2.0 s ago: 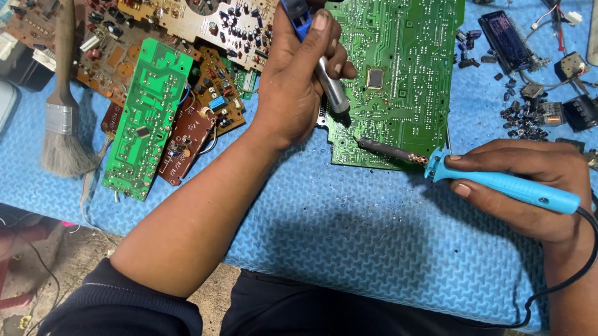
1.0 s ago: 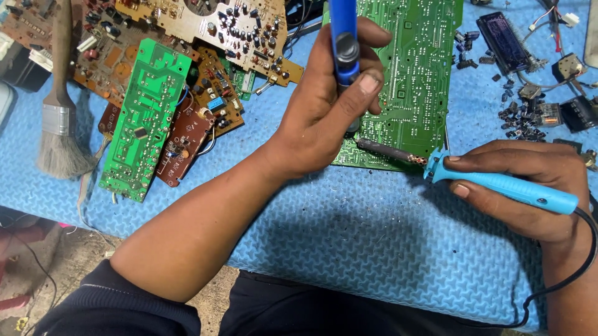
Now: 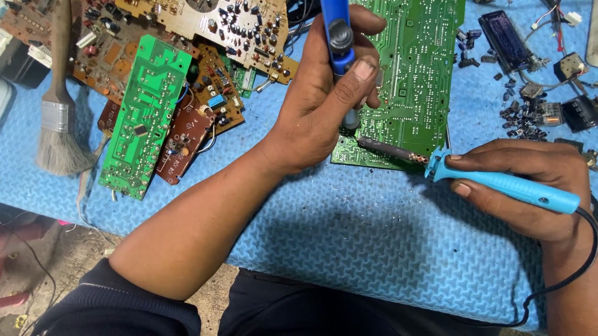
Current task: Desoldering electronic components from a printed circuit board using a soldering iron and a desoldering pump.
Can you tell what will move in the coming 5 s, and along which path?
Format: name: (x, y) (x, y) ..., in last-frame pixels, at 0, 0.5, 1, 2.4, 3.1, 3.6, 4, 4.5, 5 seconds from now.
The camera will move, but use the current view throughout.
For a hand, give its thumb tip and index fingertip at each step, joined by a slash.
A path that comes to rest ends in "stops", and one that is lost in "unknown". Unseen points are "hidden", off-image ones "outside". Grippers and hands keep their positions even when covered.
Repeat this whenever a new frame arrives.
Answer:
light blue soldering iron: (467, 175) (467, 176) (488, 170) (474, 171) (469, 177) (469, 175) (471, 172) (470, 172) (467, 178)
blue and silver desoldering pump: (343, 60) (348, 61) (306, 48) (306, 55) (306, 42) (321, 41) (323, 43) stops
left hand: (368, 63)/(374, 26) (373, 68)/(379, 31) (305, 20)/(315, 5) (303, 26)/(314, 12) (304, 15)/outside (342, 37)/(345, 5) (343, 39)/(346, 7) (342, 40)/(343, 6) (342, 41)/(340, 3)
right hand: (455, 190)/(453, 162) (453, 189)/(451, 161) (480, 181)/(478, 154) (466, 181)/(463, 154) (460, 186)/(458, 161) (458, 185)/(458, 162) (462, 182)/(461, 157) (461, 184)/(458, 157) (457, 189)/(456, 164)

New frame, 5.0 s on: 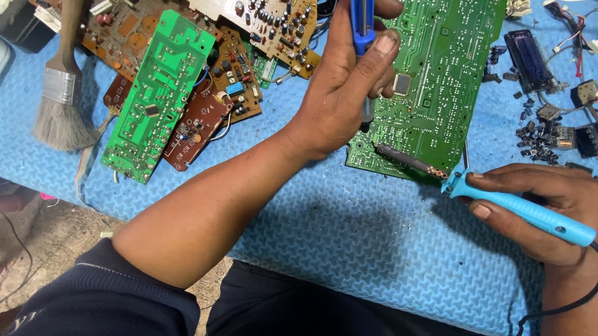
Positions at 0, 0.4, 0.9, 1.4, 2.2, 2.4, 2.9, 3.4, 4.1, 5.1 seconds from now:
light blue soldering iron: (484, 193) (482, 197) (485, 188) (485, 185) (493, 185) (488, 187) (487, 184) (490, 182) (497, 187) (492, 187)
left hand: (387, 42)/(389, 2) (385, 41)/(394, 2) (383, 39)/(394, 6) (383, 41)/(392, 4) (382, 40)/(395, 4) (384, 41)/(393, 2) (383, 41)/(395, 6) (386, 38)/(396, 12) stops
right hand: (472, 204)/(474, 178) (472, 214)/(470, 182) (480, 207)/(476, 174) (479, 204)/(478, 172) (487, 201)/(488, 171) (480, 202)/(478, 173) (478, 199)/(478, 170) (480, 194)/(477, 165) (491, 201)/(493, 170) (481, 199)/(479, 175)

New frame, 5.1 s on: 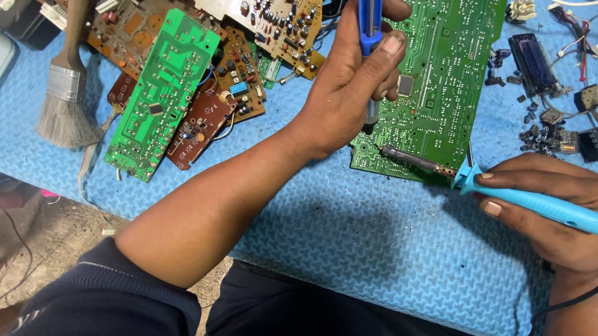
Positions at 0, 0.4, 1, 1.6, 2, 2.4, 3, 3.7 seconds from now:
blue and silver desoldering pump: (370, 45) (370, 43) (370, 42) (371, 41) (348, 38) (308, 36) (359, 38) (361, 39)
left hand: (393, 43)/(405, 15) (392, 43)/(404, 15) (394, 40)/(407, 16) (394, 41)/(405, 13) outside outside/(307, 28) (381, 21)/outside (385, 28)/outside
right hand: (484, 202)/(482, 178) (483, 199)/(483, 174) (484, 198)/(485, 172) (485, 194)/(487, 170) (487, 199)/(487, 172) (488, 198)/(488, 171) (486, 199)/(487, 172) (492, 193)/(492, 168)

